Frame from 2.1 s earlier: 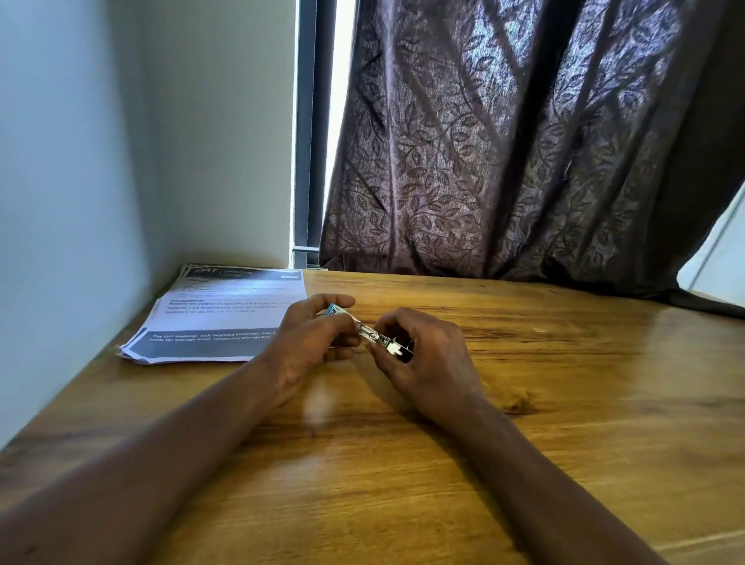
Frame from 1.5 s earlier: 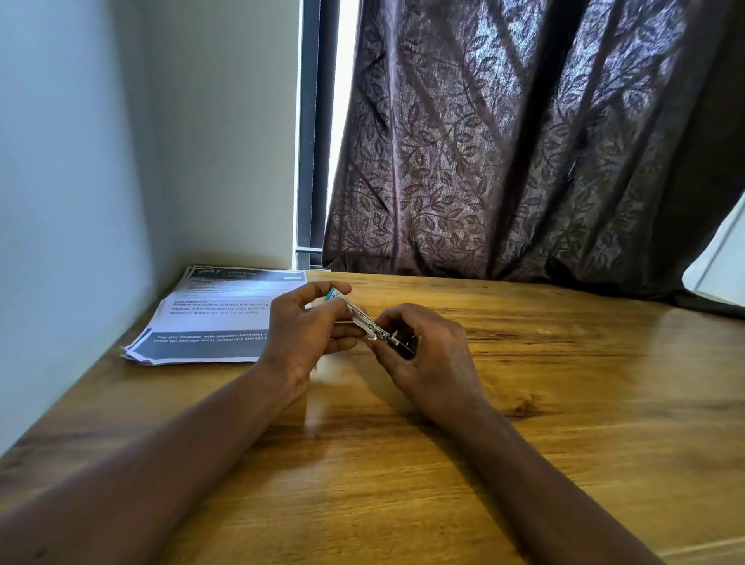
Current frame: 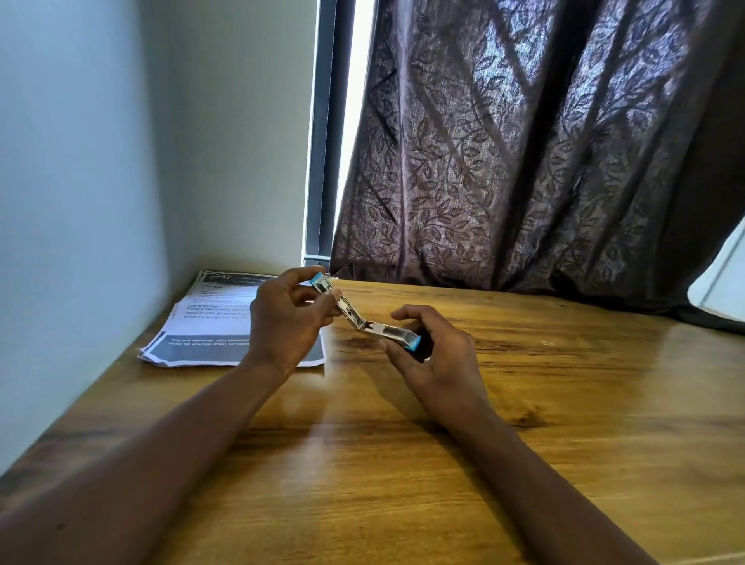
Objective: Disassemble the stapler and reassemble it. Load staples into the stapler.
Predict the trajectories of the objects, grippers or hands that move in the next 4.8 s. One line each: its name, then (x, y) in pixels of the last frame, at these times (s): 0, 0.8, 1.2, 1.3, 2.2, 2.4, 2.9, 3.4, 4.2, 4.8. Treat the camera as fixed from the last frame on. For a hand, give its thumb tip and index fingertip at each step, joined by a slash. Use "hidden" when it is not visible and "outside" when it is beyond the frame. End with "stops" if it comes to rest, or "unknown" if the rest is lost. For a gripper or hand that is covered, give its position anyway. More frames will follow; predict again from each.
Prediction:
metal stapler with blue tips: (363, 324) (389, 339) (392, 342) (392, 342) (384, 370) (380, 379) stops
printed sheet numbered 2947: (227, 319) (227, 319) (227, 319) (227, 319) (227, 319) (227, 319) (232, 316) (255, 324) (541, 276) (632, 455)
left hand: (339, 293)/(324, 270) (378, 358)/(392, 324) (376, 356)/(389, 326) (376, 357)/(388, 326) (258, 351)/(240, 322) (259, 345)/(236, 312) (261, 344)/(236, 319) (243, 311)/(212, 278) (418, 321)/(420, 315) (531, 459)/(548, 453)
right hand: (382, 343)/(393, 313) (372, 350)/(383, 320) (375, 351)/(382, 320) (375, 351)/(382, 319) (359, 363)/(390, 356) (339, 313)/(358, 322) (298, 302)/(335, 294) (319, 282)/(319, 256) (589, 318)/(587, 299) (608, 423)/(600, 395)

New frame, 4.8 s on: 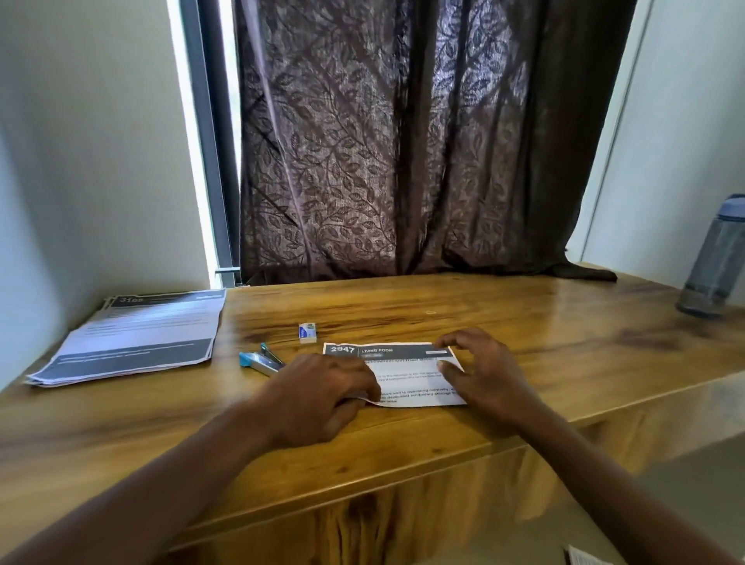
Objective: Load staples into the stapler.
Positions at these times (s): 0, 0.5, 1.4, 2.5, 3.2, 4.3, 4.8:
metal stapler with blue tips: (263, 362) (263, 362) (263, 362) (263, 362) (263, 362) (270, 366) (286, 314)
printed sheet numbered 2947: (396, 374) (391, 370) (384, 370) (375, 370) (383, 372) (369, 373) (352, 371)
left hand: (365, 399)/(383, 393) (407, 389)/(405, 351) (389, 379)/(384, 343) (452, 326)/(432, 311) (395, 382)/(363, 341) (267, 381)/(286, 355) (277, 305)/(287, 309)
right hand: (438, 363)/(434, 343) (393, 359)/(391, 339) (417, 385)/(443, 358) (421, 377)/(424, 336) (425, 346)/(424, 331) (348, 343)/(358, 340) (331, 344)/(339, 344)

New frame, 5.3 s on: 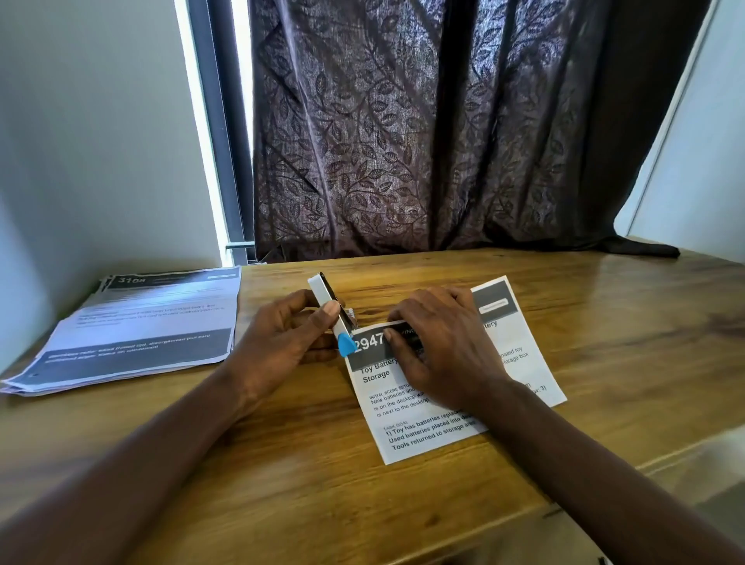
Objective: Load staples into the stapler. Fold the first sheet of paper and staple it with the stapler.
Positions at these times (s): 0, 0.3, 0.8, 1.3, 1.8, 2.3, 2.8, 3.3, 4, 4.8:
metal stapler with blue tips: (333, 315) (338, 320) (336, 319) (313, 306) (304, 368) (299, 353) stops
printed sheet numbered 2947: (448, 379) (446, 381) (445, 381) (443, 384) (443, 377) (457, 352) (420, 277) (393, 263) (403, 279) (403, 279)
left hand: (334, 308)/(342, 306) (341, 311)/(348, 318) (343, 306)/(346, 320) (318, 285)/(318, 311) (338, 295)/(313, 313) (362, 318)/(365, 316) (352, 257)/(357, 258) (348, 251)/(342, 251) (357, 274)/(341, 270) (162, 329)/(126, 301)
right hand: (388, 331)/(394, 321) (383, 337)/(390, 324) (383, 337)/(388, 325) (387, 333)/(392, 324) (393, 322)/(399, 316) (439, 289)/(439, 293) (444, 292)/(471, 249) (413, 328)/(432, 308) (413, 328)/(432, 303) (237, 282)/(252, 286)

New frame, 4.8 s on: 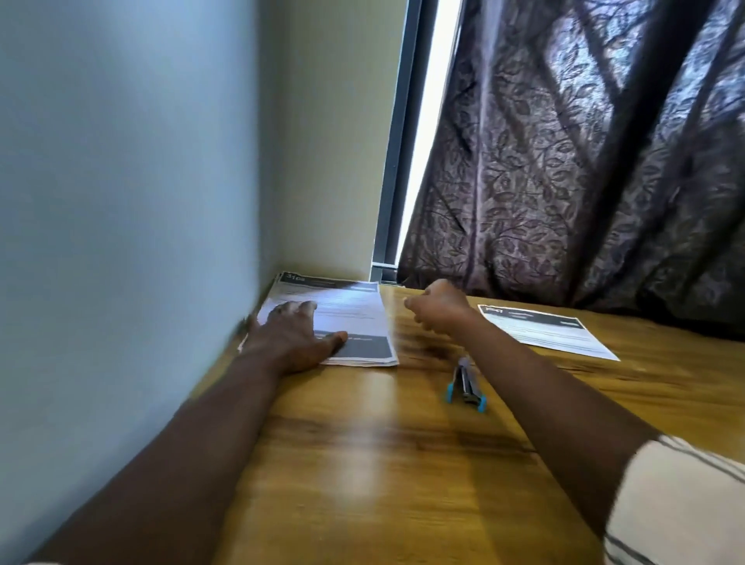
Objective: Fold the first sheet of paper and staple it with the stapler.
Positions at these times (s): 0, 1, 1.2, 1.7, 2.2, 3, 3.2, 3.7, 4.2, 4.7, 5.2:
printed sheet numbered 3108: (332, 318) (360, 315) (383, 296) (450, 286) (617, 391) (602, 442) (642, 465) (606, 466) (605, 453) (587, 445) (599, 449)
left hand: (342, 329)/(311, 299) (331, 295)/(305, 251) (337, 292)/(333, 253) (388, 287)/(387, 282) (560, 439)/(580, 427) (583, 488)/(602, 475) (668, 471)/(645, 465) (646, 485)/(629, 451) (582, 480)/(589, 434) (580, 474)/(558, 411) (586, 479)/(565, 414)
right hand: (407, 302)/(415, 308) (407, 277)/(411, 270) (438, 274)/(441, 263) (540, 270)/(511, 278) (674, 397)/(657, 370) (606, 412)/(588, 388) (609, 412)/(587, 390) (609, 413)/(587, 394) (603, 413)/(589, 391) (554, 423)/(561, 383) (643, 442)/(658, 413)

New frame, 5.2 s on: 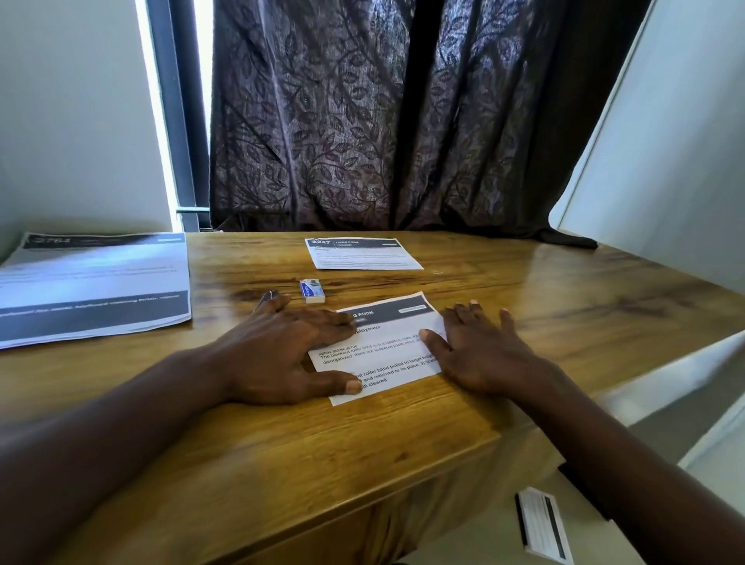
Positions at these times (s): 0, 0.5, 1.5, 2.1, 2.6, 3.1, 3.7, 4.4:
metal stapler with blue tips: (269, 297) (263, 287) (250, 267) (255, 310) (274, 308) (271, 277) (284, 294) (292, 298)
printed sheet numbered 3108: (382, 346) (384, 358) (377, 360) (368, 358) (373, 359) (367, 354) (364, 355) (371, 362)
left hand: (358, 377)/(362, 323) (354, 359)/(358, 314) (245, 265)/(253, 279) (266, 272)/(272, 266) (278, 312)/(285, 273) (275, 278)/(270, 253) (284, 290)/(289, 272) (296, 295)/(300, 273)
right hand: (424, 330)/(440, 304) (340, 302)/(354, 307) (326, 308)/(335, 311) (313, 306)/(323, 306) (311, 311)/(321, 308) (313, 307)/(324, 306) (315, 305)/(319, 304) (297, 326)/(305, 315)

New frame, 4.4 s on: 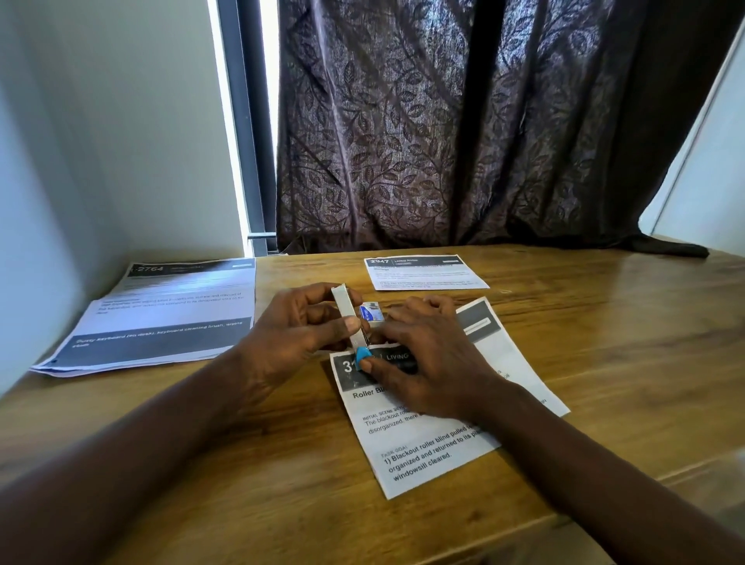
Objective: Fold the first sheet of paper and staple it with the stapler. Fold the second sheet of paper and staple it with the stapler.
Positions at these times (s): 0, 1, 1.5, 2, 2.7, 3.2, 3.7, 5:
metal stapler with blue tips: (353, 327) (324, 357) (310, 372) stops
printed sheet numbered 3108: (436, 398) (441, 377) (388, 264) (418, 246) (422, 271) stops
printed sheet numbered 2764: (165, 315) (165, 315) (165, 315) (165, 315) (165, 315) (165, 315) (165, 315) (218, 306)
left hand: (357, 324)/(361, 301) (385, 340)/(379, 342) (328, 242)/(329, 251) (376, 229)/(372, 242) (387, 264)/(365, 264) (382, 255)/(358, 260) (250, 300)/(242, 288) (183, 295)/(147, 277)
right hand: (358, 358)/(365, 343) (400, 301)/(404, 311) (476, 266)/(484, 259) (466, 290)/(472, 283) (466, 291)/(471, 284) (466, 291)/(474, 277) (421, 310)/(417, 295) (245, 281)/(258, 263)

